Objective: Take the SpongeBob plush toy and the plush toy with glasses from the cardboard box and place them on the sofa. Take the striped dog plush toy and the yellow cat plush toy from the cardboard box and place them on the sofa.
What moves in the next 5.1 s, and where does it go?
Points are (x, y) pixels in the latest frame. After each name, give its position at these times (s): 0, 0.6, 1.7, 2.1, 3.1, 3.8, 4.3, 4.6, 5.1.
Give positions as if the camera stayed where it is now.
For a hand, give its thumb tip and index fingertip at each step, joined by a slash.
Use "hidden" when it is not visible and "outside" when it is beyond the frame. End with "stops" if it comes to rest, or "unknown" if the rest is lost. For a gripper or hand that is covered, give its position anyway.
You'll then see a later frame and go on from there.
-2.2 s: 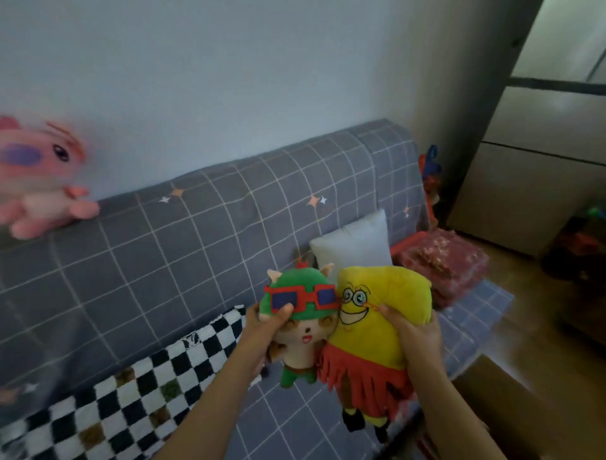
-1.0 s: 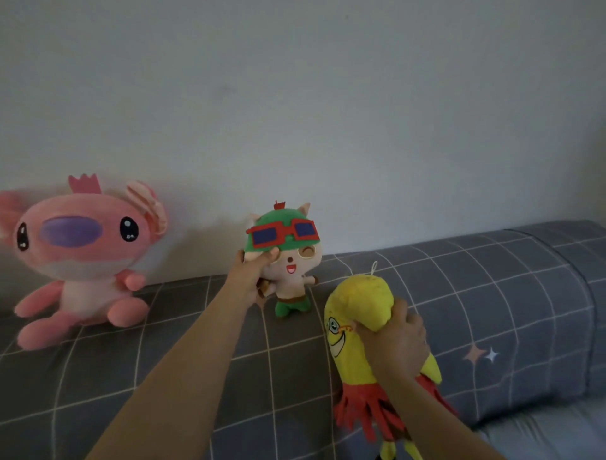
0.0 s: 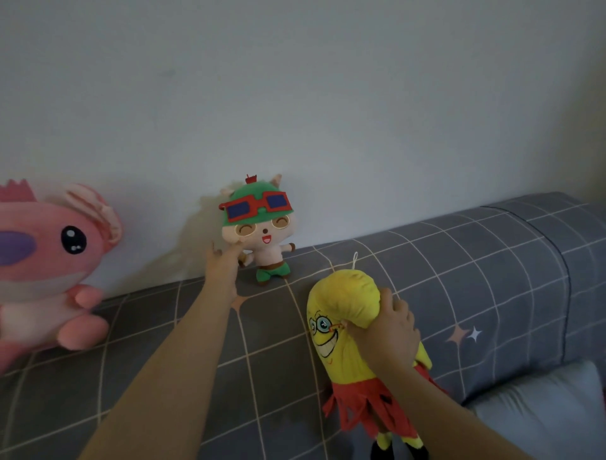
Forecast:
SpongeBob plush toy: (354, 349) (454, 289) (376, 217) (392, 207) (402, 213) stops
left hand: (246, 240)/(214, 242) (326, 287)/(319, 272) (328, 291)/(309, 276) (329, 291)/(309, 274) (328, 289)/(306, 270) outside outside outside outside
right hand: (344, 314)/(378, 287) (453, 262)/(473, 243) (377, 209)/(381, 210) (400, 198)/(399, 199) (441, 340)/(448, 322) outside unknown

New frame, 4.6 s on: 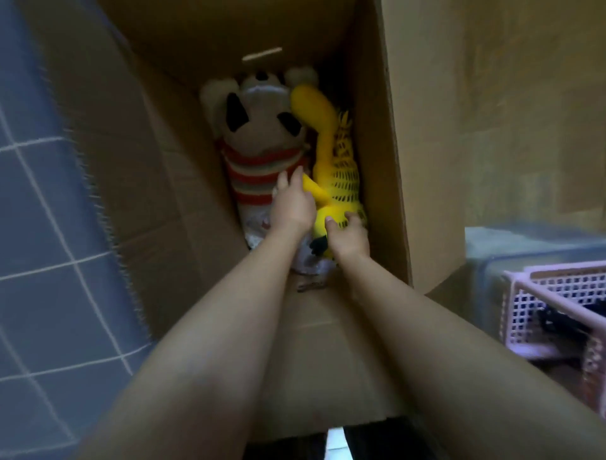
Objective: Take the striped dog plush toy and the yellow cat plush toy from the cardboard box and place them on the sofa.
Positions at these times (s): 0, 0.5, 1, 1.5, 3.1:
gray dog plush in striped sweater: (263, 169) (263, 169) (263, 169) (273, 180) hidden
yellow Garfield cat plush: (337, 185) (331, 187) (326, 146) (317, 154) hidden
left hand: (306, 190)/(297, 165) (329, 200)/(316, 202) (299, 135)/(302, 148) (258, 111)/(228, 103) unknown
right hand: (329, 215)/(346, 211) (320, 228)/(343, 206) (312, 212)/(337, 138) (302, 170)/(319, 129) unknown

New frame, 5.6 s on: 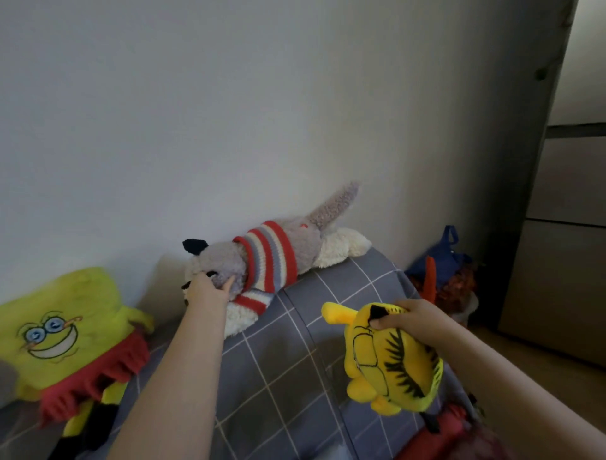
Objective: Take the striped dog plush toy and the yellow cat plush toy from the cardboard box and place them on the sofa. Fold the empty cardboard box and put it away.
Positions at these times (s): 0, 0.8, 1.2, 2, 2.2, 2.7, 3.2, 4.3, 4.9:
yellow Garfield cat plush: (388, 360) outside outside outside outside outside outside outside hidden
left hand: (229, 275)/(218, 279) (303, 403)/(311, 401) outside outside outside outside outside outside outside
right hand: (369, 326)/(379, 318) (313, 416)/(317, 400) outside outside outside outside outside unknown

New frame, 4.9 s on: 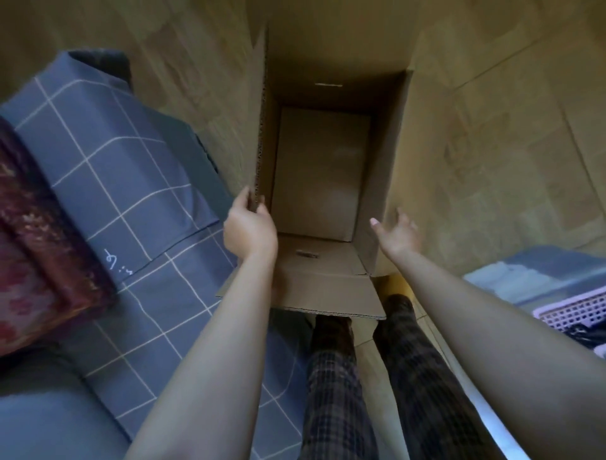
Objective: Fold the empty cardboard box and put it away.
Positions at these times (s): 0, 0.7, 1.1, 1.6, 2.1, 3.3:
open cardboard box: (327, 171) (339, 177) (350, 173) (542, 189) outside outside
left hand: (254, 199)/(239, 185) (305, 206)/(278, 180) (286, 208)/(269, 180) (460, 163)/(460, 128) (605, 184)/outside outside
right hand: (373, 217)/(402, 208) (396, 199)/(430, 199) (444, 205)/(469, 209) (595, 255)/outside outside outside

